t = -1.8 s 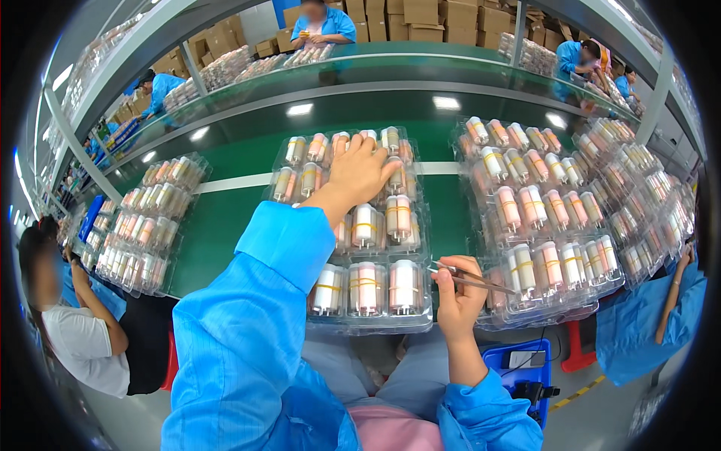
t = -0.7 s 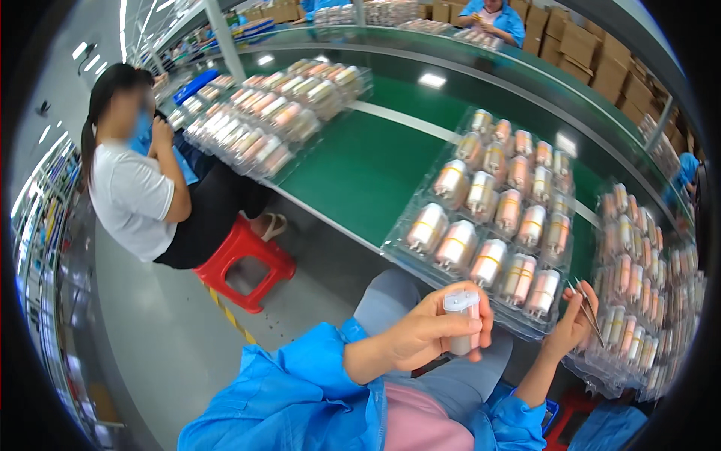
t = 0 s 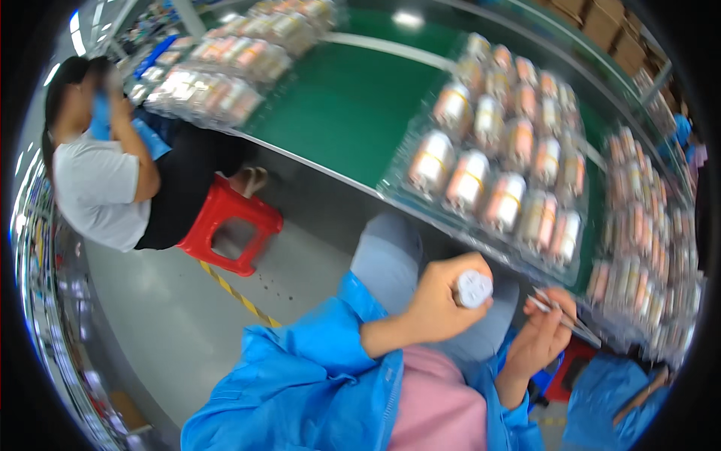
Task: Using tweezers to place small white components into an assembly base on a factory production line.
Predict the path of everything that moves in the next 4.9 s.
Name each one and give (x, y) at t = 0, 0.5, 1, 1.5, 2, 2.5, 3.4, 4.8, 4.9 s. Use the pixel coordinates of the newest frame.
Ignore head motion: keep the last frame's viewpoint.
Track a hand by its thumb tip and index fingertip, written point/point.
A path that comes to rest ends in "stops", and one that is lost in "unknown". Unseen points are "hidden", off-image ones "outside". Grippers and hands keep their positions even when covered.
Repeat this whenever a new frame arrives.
rubber-banded bundle of three cartridges with white caps: (472, 290) (472, 311) (471, 326) (470, 331) (469, 330) (466, 328) (467, 320) (468, 310) (468, 310)
metal tweezers with white tips: (566, 318) (542, 338) (539, 337) (540, 336) (539, 336) (537, 349) (398, 423) (530, 336) (530, 336)
left hand: (491, 302)/(484, 292) (489, 320)/(483, 306) (493, 343)/(483, 326) (486, 350)/(487, 331) (487, 344)/(485, 331) (478, 334)/(479, 322) (492, 321)/(484, 315) (489, 291)/(480, 291) (490, 291)/(480, 291)
right hand: (559, 310)/(553, 293) (504, 337)/(508, 316) (488, 336)/(497, 319) (489, 335)/(497, 323) (486, 332)/(495, 321) (477, 331)/(489, 324) (416, 448)/outside (488, 319)/(495, 310) (488, 319)/(496, 310)

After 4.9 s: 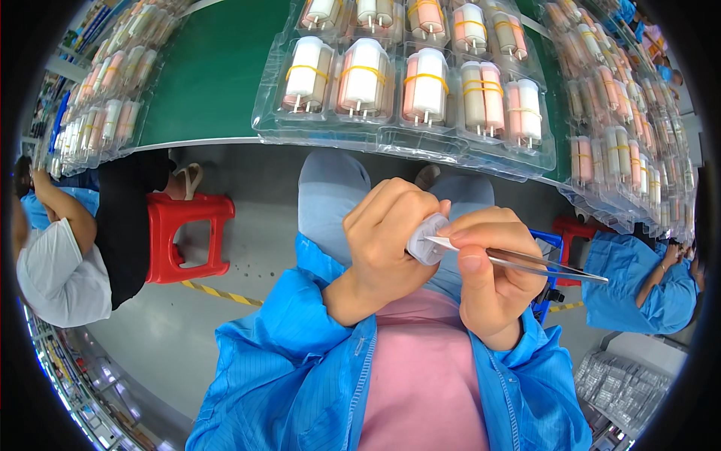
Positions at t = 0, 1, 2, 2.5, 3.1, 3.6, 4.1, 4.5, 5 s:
metal tweezers with white tips: (518, 260) (517, 258) (524, 251) (524, 257) (524, 262) (525, 261) (524, 267) (531, 250) (540, 248)
left hand: (449, 206)/(434, 211) (440, 219)/(434, 210) (443, 224)/(437, 218) (446, 226)/(440, 221) (446, 227)/(439, 220) (446, 219)/(435, 219) (439, 226)/(437, 220) (436, 221)/(431, 220) (446, 228)/(436, 229)
right hand: (453, 250)/(459, 235) (445, 245)/(455, 232) (472, 249)/(474, 228) (464, 251)/(471, 232) (458, 246)/(468, 233) (459, 246)/(470, 234) (444, 250)/(457, 239) (452, 242)/(461, 229) (487, 254)/(489, 230)

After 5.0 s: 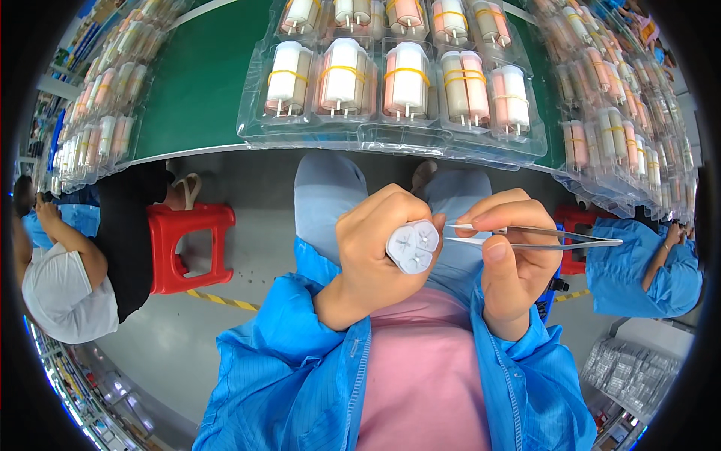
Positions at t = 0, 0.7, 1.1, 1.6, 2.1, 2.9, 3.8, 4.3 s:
rubber-banded bundle of three cartridges with white caps: (412, 246) (423, 248) (425, 247) (424, 246) (428, 250) (429, 246) (433, 270) (430, 276)
metal tweezers with white tips: (533, 237) (518, 256) (515, 253) (511, 246) (514, 245) (514, 273) (510, 246) (509, 240)
left hand: (438, 222)/(426, 223) (459, 266)/(447, 249) (463, 269)/(442, 252) (463, 267)/(441, 252) (463, 278)/(459, 254) (445, 261)/(443, 244) (440, 325)/(448, 293) (441, 331)/(435, 306)
right hand: (478, 246)/(479, 221) (442, 275)/(448, 251) (440, 274)/(447, 251) (441, 266)/(448, 248) (445, 266)/(452, 251) (431, 275)/(439, 257) (451, 289)/(447, 267) (448, 285)/(447, 270)

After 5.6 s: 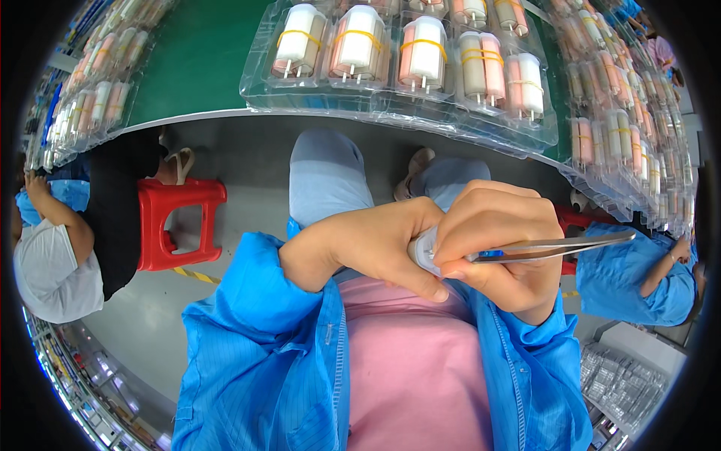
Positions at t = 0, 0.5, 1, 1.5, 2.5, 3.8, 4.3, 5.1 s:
rubber-banded bundle of three cartridges with white caps: (426, 250) (438, 224) (441, 223) (441, 248) (431, 215) (428, 243) stops
metal tweezers with white tips: (535, 248) (550, 240) (557, 227) (550, 231) (534, 224) (521, 248) (524, 244) (531, 238)
left hand: (443, 300)/(454, 277) (459, 262)/(453, 243) (470, 237)/(454, 223) (461, 285)/(474, 255) (457, 252)/(468, 185) (456, 262)/(450, 235) (451, 254)/(445, 233) (445, 274)/(457, 247)
right hand: (442, 279)/(452, 256) (480, 256)/(489, 224) (520, 241)/(506, 217) (486, 270)/(482, 242) (509, 255)/(483, 224) (440, 260)/(450, 243) (440, 259)/(448, 245) (454, 255)/(461, 234)

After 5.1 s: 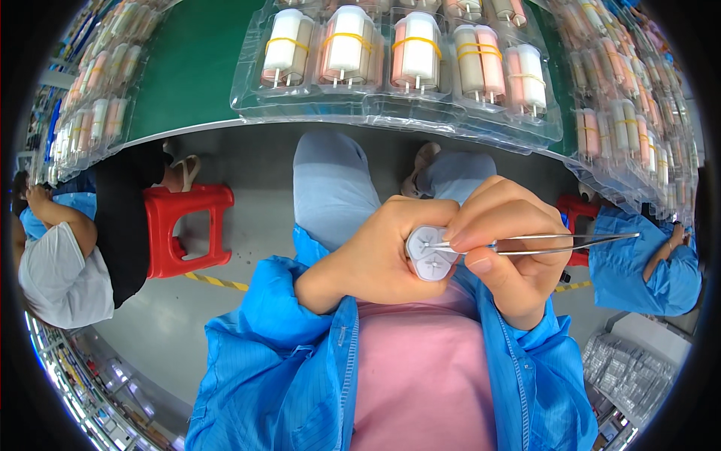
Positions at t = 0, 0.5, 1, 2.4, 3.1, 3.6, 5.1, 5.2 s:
rubber-banded bundle of three cartridges with white caps: (430, 253) (431, 249) (433, 249) (436, 234) (437, 235) (435, 235) (434, 230) (435, 226)
metal tweezers with white tips: (534, 244) (530, 250) (530, 252) (536, 249) (536, 252) (532, 246) (513, 282) (538, 256)
left hand: (448, 277)/(460, 251) (457, 265)/(454, 244) (459, 263)/(454, 241) (464, 256)/(451, 229) (465, 256)/(453, 228) (462, 261)/(451, 232) (434, 240)/(440, 219) (436, 239)/(442, 217)
right hand: (454, 262)/(461, 241) (446, 261)/(454, 246) (445, 264)/(453, 249) (461, 261)/(468, 241) (460, 264)/(466, 247) (460, 264)/(465, 248) (437, 264)/(445, 248) (454, 262)/(465, 238)

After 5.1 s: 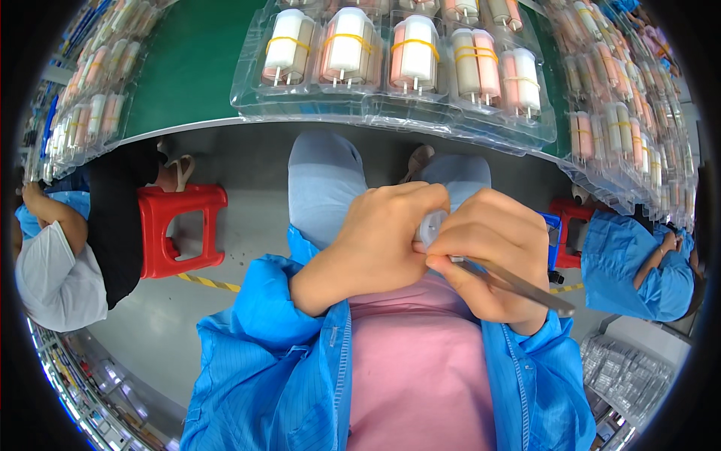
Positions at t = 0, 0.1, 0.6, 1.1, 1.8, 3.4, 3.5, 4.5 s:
rubber-banded bundle of three cartridges with white caps: (429, 230) (431, 226) (426, 213) (423, 219) (431, 214) (436, 219) (435, 223) outside
metal tweezers with white tips: (509, 280) (533, 254) (554, 226) (546, 231) (551, 224) (387, 388) (405, 382) (570, 133)
left hand: (429, 240)/(435, 219) (432, 239)/(438, 217) (453, 240)/(445, 221) (454, 229)/(445, 210) (479, 253)/(462, 217) (465, 241)/(448, 187) (464, 241)/(448, 188) outside
right hand: (433, 263)/(442, 247) (451, 260)/(461, 237) (504, 248)/(501, 210) (496, 254)/(490, 216) (507, 238)/(500, 205) (420, 420)/outside (437, 409)/(446, 450) (543, 104)/(543, 92)

